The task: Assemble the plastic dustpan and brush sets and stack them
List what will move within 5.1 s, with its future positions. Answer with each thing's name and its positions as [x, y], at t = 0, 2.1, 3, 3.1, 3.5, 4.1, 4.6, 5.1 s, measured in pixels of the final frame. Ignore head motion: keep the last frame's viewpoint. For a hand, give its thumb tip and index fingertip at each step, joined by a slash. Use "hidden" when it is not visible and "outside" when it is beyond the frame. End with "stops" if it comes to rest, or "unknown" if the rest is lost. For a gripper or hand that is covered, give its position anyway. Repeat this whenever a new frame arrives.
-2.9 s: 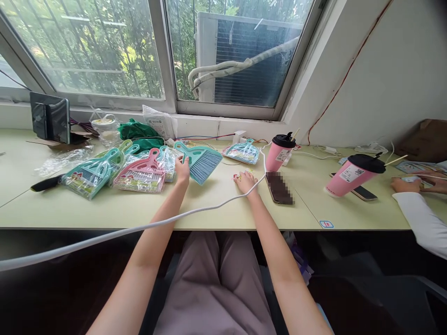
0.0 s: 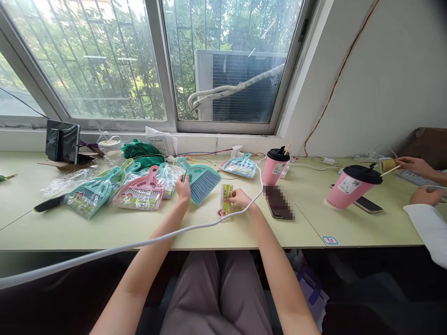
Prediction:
teal dustpan and brush set: [200, 181] [220, 181] [237, 179] [237, 179] [236, 179] [239, 179] [240, 179] hidden
colorful paper label card: hidden [225, 189] [240, 184] [240, 184] [239, 184] [241, 184] [243, 184] hidden
clear plastic bag: [183, 180] [183, 180] [183, 180] [183, 180] [197, 181] [198, 163] [208, 180] [203, 182]
left hand: [187, 174]/[189, 175] [219, 190]/[208, 172] [215, 199]/[216, 186] [208, 200]/[209, 182] [195, 185]/[196, 186] [183, 169]/[179, 170] [195, 179]/[191, 169] [185, 182]/[187, 172]

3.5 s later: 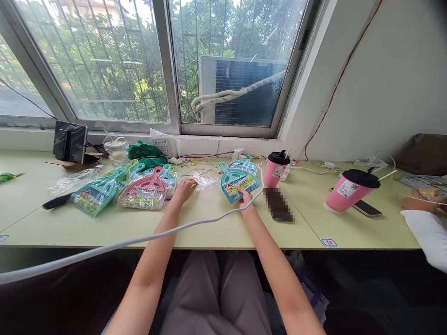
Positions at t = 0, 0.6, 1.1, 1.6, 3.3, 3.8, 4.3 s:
clear plastic bag: [200, 181] [203, 165] [212, 181] [207, 183] [204, 199] [204, 189] [203, 184]
left hand: [197, 186]/[198, 187] [186, 170]/[182, 171] [197, 181]/[193, 170] [187, 183]/[190, 173] [200, 178]/[203, 178] [216, 197]/[221, 194] [212, 193]/[213, 191]

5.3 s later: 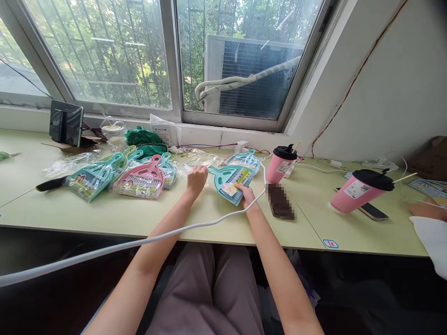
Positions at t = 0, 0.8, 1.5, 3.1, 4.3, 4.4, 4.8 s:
colorful paper label card: hidden [239, 180] [243, 179] [239, 182] [235, 184] [235, 184] [228, 183]
clear plastic bag: [193, 166] [206, 156] [220, 162] [230, 159] [234, 167] [234, 167] [228, 168]
left hand: [206, 170]/[207, 169] [216, 166]/[200, 159] [230, 187]/[230, 178] [223, 172]/[225, 164] [228, 186]/[223, 165] [227, 185]/[222, 164] [221, 181]/[224, 172]

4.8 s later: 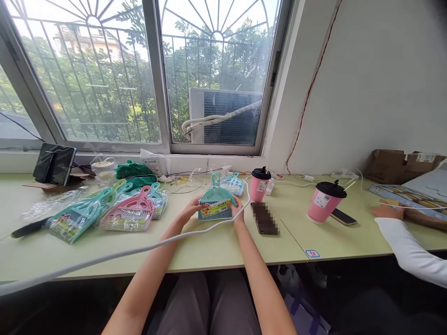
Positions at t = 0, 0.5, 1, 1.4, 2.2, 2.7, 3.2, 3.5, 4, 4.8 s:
teal dustpan and brush set: [217, 200] [215, 201] [217, 203] [218, 204] [217, 203] [217, 204] [215, 198] [209, 192] [216, 193] [221, 192]
colorful paper label card: [216, 207] [215, 206] [217, 207] [219, 208] [215, 212] [215, 213] [215, 205] [211, 198] [217, 200] [222, 200]
left hand: [209, 206]/[212, 197] [208, 206]/[210, 198] [207, 206]/[210, 202] [209, 207]/[211, 202] [208, 203]/[209, 204] [211, 209]/[213, 203] [209, 206]/[208, 198] [205, 201]/[202, 193] [199, 193]/[205, 192] [206, 210]/[206, 191]
right hand: [228, 202]/[230, 196] [233, 197]/[232, 196] [233, 203]/[232, 201] [235, 209]/[235, 207] [226, 221]/[215, 217] [225, 222]/[215, 217] [235, 210]/[237, 202] [221, 201]/[223, 203] [218, 202]/[221, 205] [223, 202]/[224, 203]

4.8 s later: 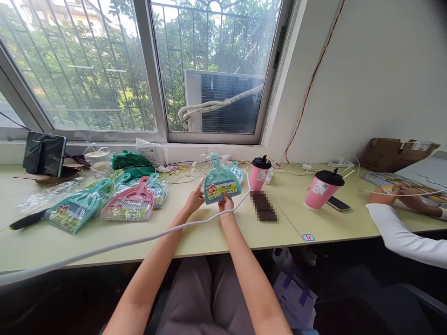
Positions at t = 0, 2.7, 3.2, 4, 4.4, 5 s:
teal dustpan and brush set: [221, 181] [207, 206] [203, 205] [217, 194] stops
colorful paper label card: [222, 189] [219, 207] [215, 205] [224, 196] stops
clear plastic bag: [220, 179] [201, 210] [199, 210] [206, 195] stops
right hand: [224, 191]/[224, 192] [220, 202]/[217, 200] [216, 201]/[215, 198] [227, 192]/[228, 189] [230, 193]/[229, 190] [229, 196]/[235, 195]

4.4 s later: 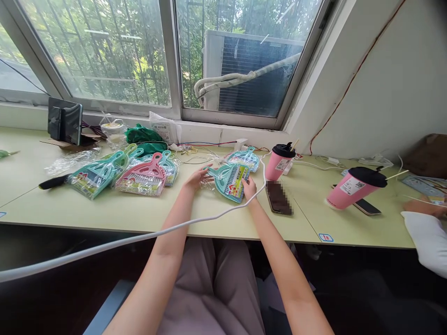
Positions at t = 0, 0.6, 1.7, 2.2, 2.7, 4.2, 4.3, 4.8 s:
teal dustpan and brush set: [229, 181] [229, 181] hidden [239, 172] [241, 174] [252, 168] [253, 169] [259, 171]
colorful paper label card: [237, 181] [236, 183] hidden [243, 179] [244, 181] [254, 178] [255, 178] [265, 179]
clear plastic bag: [217, 181] [218, 181] hidden [235, 169] [236, 169] [248, 164] [249, 165] [256, 168]
left hand: [210, 168]/[213, 164] [211, 169]/[213, 164] [202, 157]/[207, 158] [238, 179]/[239, 163] [229, 183]/[235, 175] [239, 173]/[235, 178] [240, 176]/[237, 183] [247, 188]/[245, 194]

